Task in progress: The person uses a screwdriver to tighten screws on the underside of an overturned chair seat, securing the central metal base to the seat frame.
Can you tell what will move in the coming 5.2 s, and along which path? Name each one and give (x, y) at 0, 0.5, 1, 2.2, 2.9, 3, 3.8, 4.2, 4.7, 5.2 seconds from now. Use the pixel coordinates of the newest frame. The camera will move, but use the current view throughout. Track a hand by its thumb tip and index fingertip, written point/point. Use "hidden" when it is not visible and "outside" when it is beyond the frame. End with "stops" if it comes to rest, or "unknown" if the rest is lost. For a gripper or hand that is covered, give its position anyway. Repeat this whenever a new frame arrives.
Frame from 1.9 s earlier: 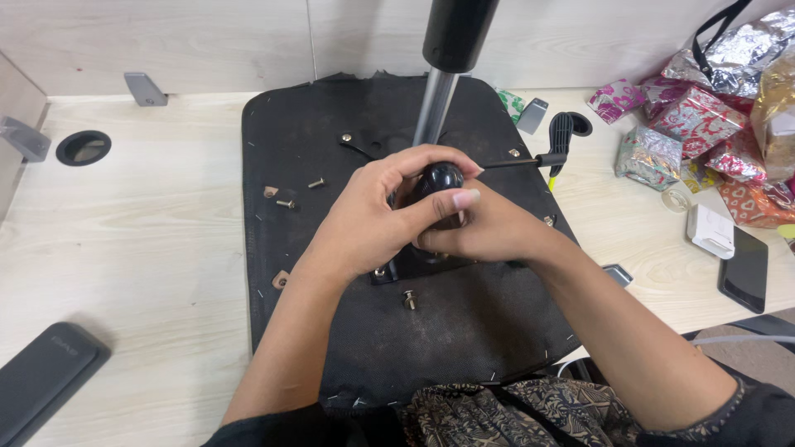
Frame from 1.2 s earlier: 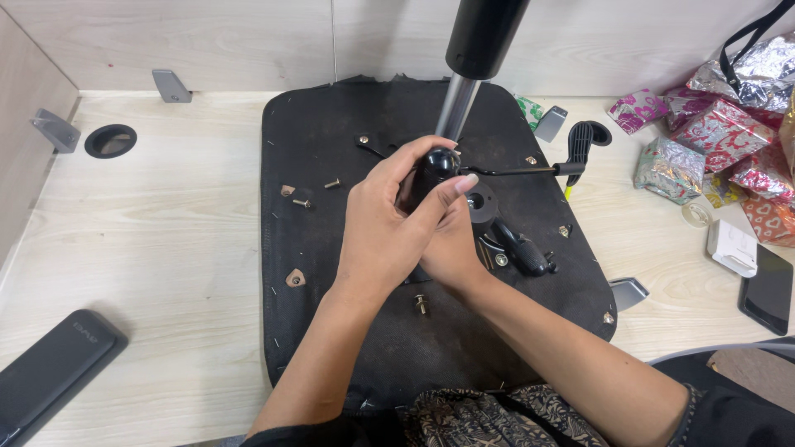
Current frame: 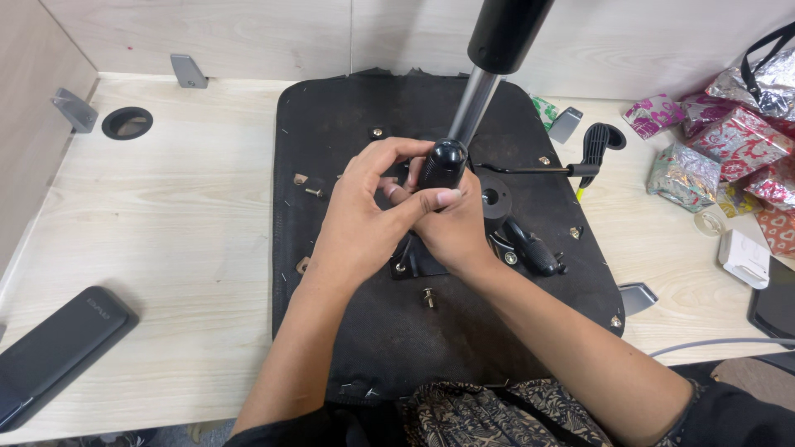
large screwdriver with glossy black ribbed handle: (442, 174) (432, 191) (570, 225) (571, 271) (567, 309) (569, 309) (593, 249) (590, 224) (603, 230) (600, 235)
black chair seat with metal base and gas lift: (437, 241) (437, 241) (437, 241) (424, 228) (423, 236) (423, 236) (438, 240) stops
left hand: (455, 198)/(436, 153) (461, 216)/(456, 171) (375, 249)/(354, 225) (336, 305)/(276, 278) (315, 302)/(270, 272) (314, 303)/(271, 273) (360, 298)/(321, 263) (378, 296)/(344, 260) (378, 294)/(346, 256) (377, 297)/(351, 257)
right hand: (386, 189)/(413, 190) (391, 232)/(404, 211) (516, 232)/(529, 213) (544, 308)/(596, 286) (542, 333)/(598, 322) (542, 332)/(599, 320) (543, 264)/(579, 286) (536, 238)/(563, 261) (551, 245)/(573, 262) (549, 251)/(572, 262)

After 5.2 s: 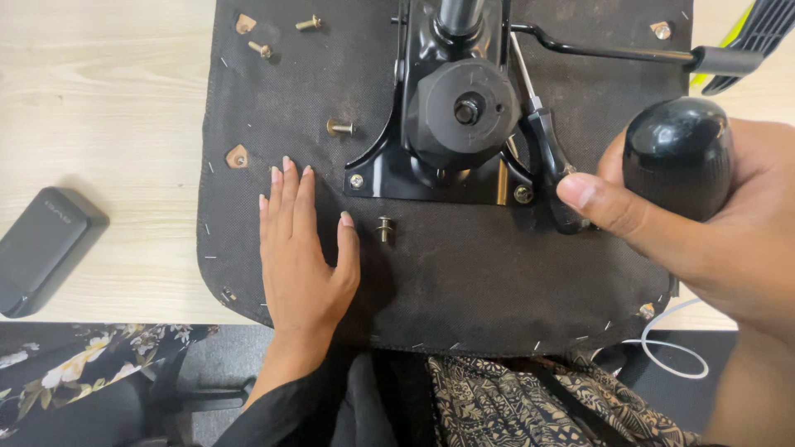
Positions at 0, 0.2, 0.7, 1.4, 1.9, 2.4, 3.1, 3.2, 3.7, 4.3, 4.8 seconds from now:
large screwdriver with glossy black ribbed handle: (677, 164) (676, 166) (717, 168) (553, 117) (539, 142) (712, 154) (695, 164) (712, 163) (710, 159) (702, 167) (692, 167)
left hand: (342, 220)/(305, 169) (342, 222)/(305, 169) (340, 219)/(298, 166) (313, 235)/(270, 187) (305, 236)/(269, 189) (296, 242)/(278, 210) (498, 240)/(499, 204) (501, 236)/(498, 198) (499, 231)/(490, 190) stops
right hand: (576, 185)/(611, 205) (573, 185)/(607, 200) (603, 155)/(636, 152) (465, 163)/(493, 65) (458, 174)/(485, 89) outside/(751, 114) (777, 99)/(697, 147) (785, 96)/(706, 147) (790, 91)/(696, 149) (786, 98)/(690, 157) (756, 100)/(682, 157)

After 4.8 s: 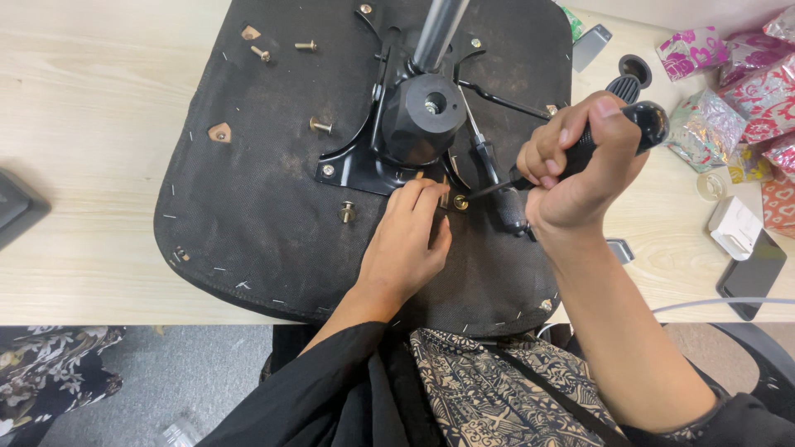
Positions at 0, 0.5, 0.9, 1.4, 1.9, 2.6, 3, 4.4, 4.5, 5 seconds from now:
large screwdriver with glossy black ribbed handle: (580, 151) (578, 148) (564, 142) (571, 153) (596, 136) (589, 126) (584, 120) (587, 130) (584, 133) hidden
left hand: (446, 223)/(445, 187) (447, 222)/(445, 189) (445, 222)/(444, 189) (474, 174)/(479, 145) (603, 146)/(589, 69) (629, 133)/(670, 69) (639, 127)/(673, 87) (556, 152)/(615, 111) (550, 151)/(614, 115) (642, 187)/(560, 175)
right hand: (609, 104)/(574, 148) (609, 104)/(573, 147) (586, 92)/(560, 132) (571, 123)/(546, 162) (572, 124)/(548, 143) (493, 161)/(486, 130) (545, 131)/(523, 112) (505, 156)/(522, 145) (485, 159)/(513, 143) (474, 185)/(493, 142)

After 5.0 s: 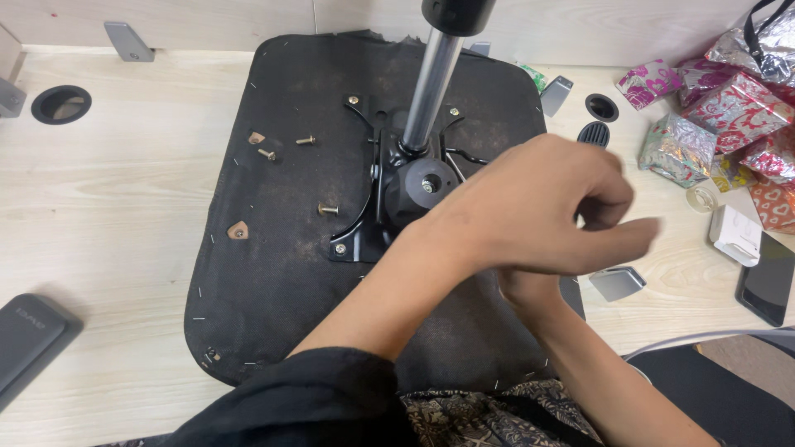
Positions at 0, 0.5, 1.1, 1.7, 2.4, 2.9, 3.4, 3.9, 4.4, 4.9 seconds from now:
left hand: (647, 239)/(568, 233) (679, 194)/(586, 201) (689, 146)/(619, 188) (694, 152)/(636, 199) (710, 154)/(639, 179) (702, 157)/(630, 190) (702, 154)/(651, 202) (698, 160)/(637, 195) (677, 179)/(600, 185) (665, 113)/(601, 157)
right hand: (486, 243)/(496, 201) (500, 228)/(503, 200) (499, 208)/(521, 174) (496, 191)/(515, 185) (501, 203)/(507, 193) (510, 217)/(508, 192) (490, 230)/(515, 209) (507, 210)/(529, 190) (499, 213)/(512, 202) (494, 212)/(507, 182)

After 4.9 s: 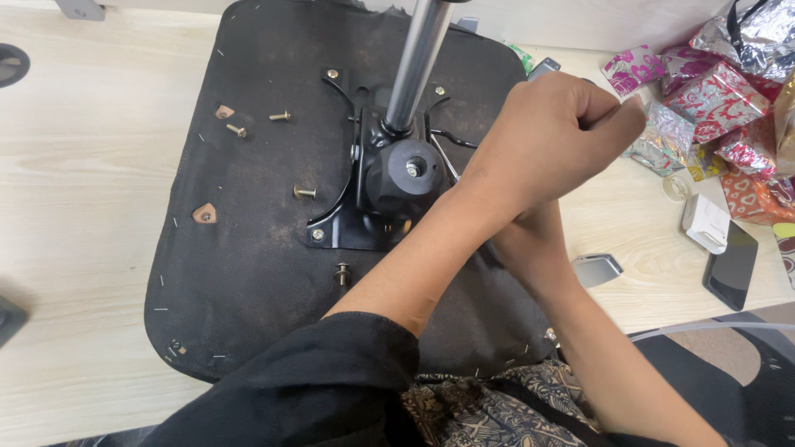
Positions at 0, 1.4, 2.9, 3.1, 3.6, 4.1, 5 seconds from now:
large screwdriver with glossy black ribbed handle: hidden (571, 167) (544, 172) (549, 169) (542, 177) (536, 165) (539, 162)
left hand: (642, 107)/(578, 149) (647, 181)/(578, 190) (566, 191)/(596, 144) (572, 192)/(600, 135) (562, 202)/(581, 148) (559, 198)/(561, 141) (573, 190)/(550, 137)
right hand: (470, 202)/(484, 171) (473, 207)/(472, 172) (503, 195)/(512, 165) (507, 194)/(525, 163) (518, 209)/(523, 166) (507, 199)/(517, 169) (509, 190)/(524, 152)

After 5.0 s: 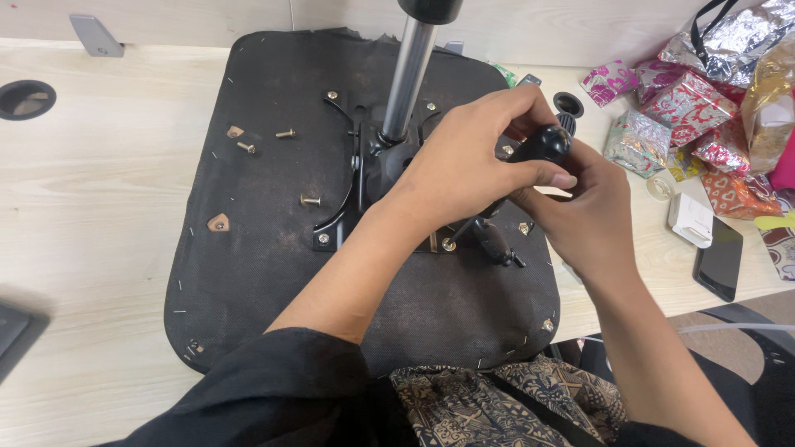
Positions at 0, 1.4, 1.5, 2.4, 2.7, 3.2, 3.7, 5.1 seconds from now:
large screwdriver with glossy black ribbed handle: (534, 158) (543, 171) (547, 168) (543, 149) (535, 144) (545, 149) (543, 153) (534, 156)
left hand: (567, 179)/(542, 133) (557, 204)/(558, 149) (561, 203)/(552, 142) (571, 167)/(567, 122) (567, 164)/(528, 116) (574, 168)/(575, 118) (578, 172)/(538, 123) (558, 181)/(569, 120)
right hand: (509, 186)/(520, 151) (529, 215)/(520, 172) (529, 217)/(521, 170) (526, 189)/(533, 153) (514, 185)/(538, 161) (537, 184)/(534, 160) (520, 186)/(545, 164) (531, 196)/(527, 162)

